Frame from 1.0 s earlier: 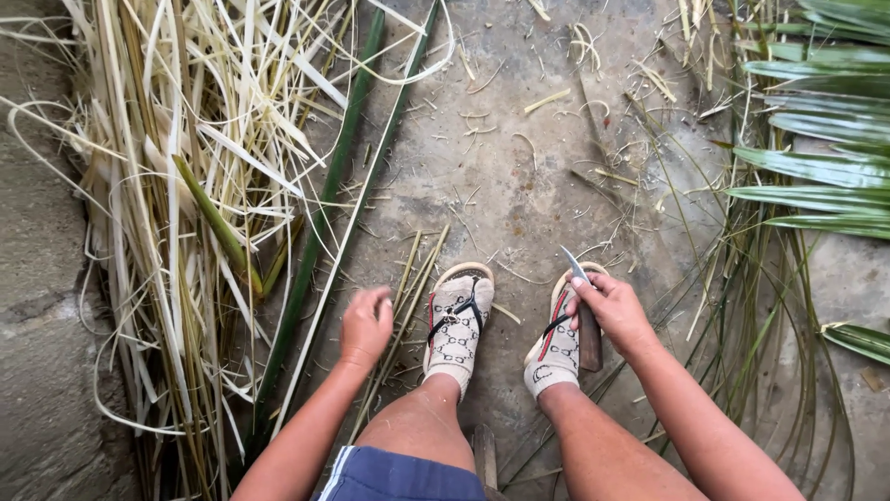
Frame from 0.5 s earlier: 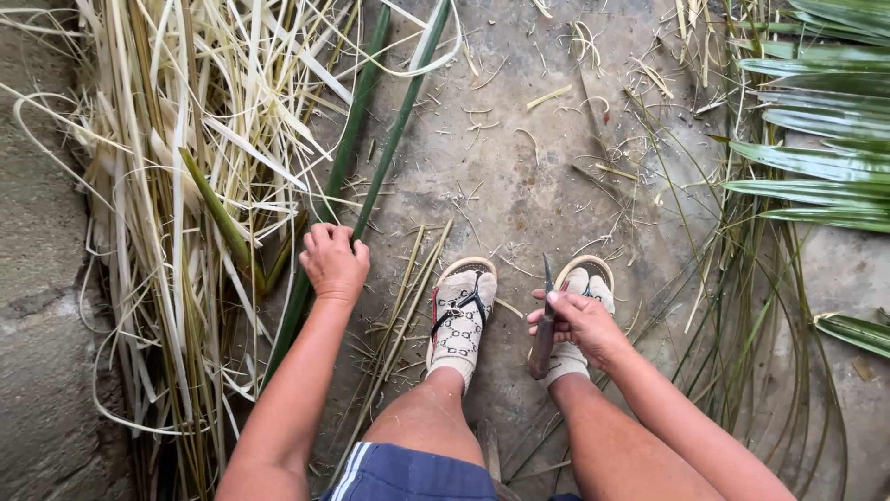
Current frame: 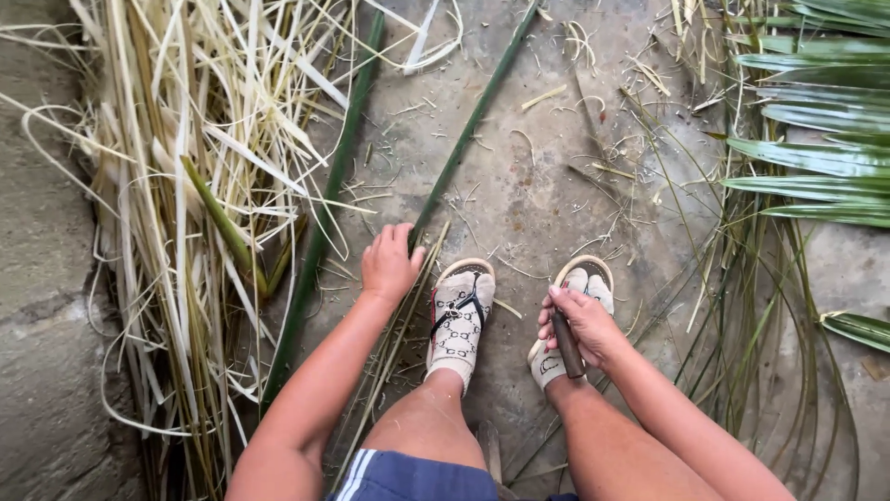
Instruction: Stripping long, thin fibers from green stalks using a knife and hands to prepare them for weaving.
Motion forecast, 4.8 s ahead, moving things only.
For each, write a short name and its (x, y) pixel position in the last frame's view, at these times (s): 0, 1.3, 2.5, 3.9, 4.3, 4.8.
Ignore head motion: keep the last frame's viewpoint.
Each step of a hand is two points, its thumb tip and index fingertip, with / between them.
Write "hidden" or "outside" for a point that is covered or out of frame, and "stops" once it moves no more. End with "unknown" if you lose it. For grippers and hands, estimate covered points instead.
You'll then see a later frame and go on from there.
knife with wooden handle: (563, 334) (737, 56) (710, 56) (702, 51) (704, 47) (681, 91)
long green stalk: (416, 234) (559, 222) (556, 225) (551, 235) stops
left hand: (420, 253)/(408, 230) (471, 336)/(473, 329) (460, 342)/(472, 345) stops
right hand: (549, 288)/(543, 299) (702, 66)/(711, 60) (677, 53)/(688, 66) (667, 60)/(675, 83) (695, 60)/(669, 96) (694, 79)/(651, 112)

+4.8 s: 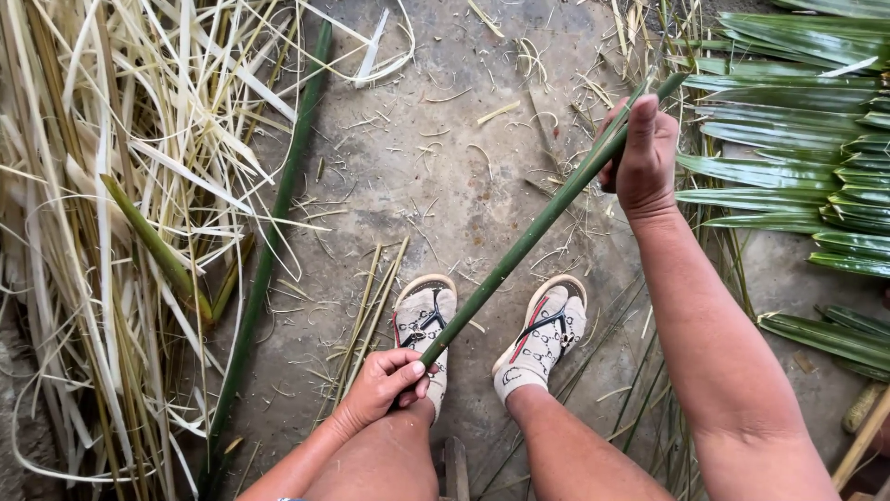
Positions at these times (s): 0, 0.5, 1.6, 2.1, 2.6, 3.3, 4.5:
knife with wooden handle: (633, 114) (629, 105) (609, 175) (588, 197) (581, 203) (653, 241) (498, 325)
long green stalk: (517, 253) (525, 235) (545, 243) (539, 250) (535, 250) (508, 229) (444, 218)
thin green stalk strip: hidden hidden hidden hidden hidden (716, 196) (457, 224)
left hand: (424, 364)/(436, 372) (440, 335)/(451, 342) (490, 306)/(498, 306) (506, 286)/(516, 292) (501, 292)/(510, 295) (463, 273)/(463, 298) (445, 323)/(442, 341)
right hand: (645, 104)/(605, 133) (614, 122)/(597, 140) (607, 183)/(578, 192) (556, 247)/(553, 216) (580, 218)/(557, 251) (673, 204)/(641, 231) (488, 357)/(511, 339)

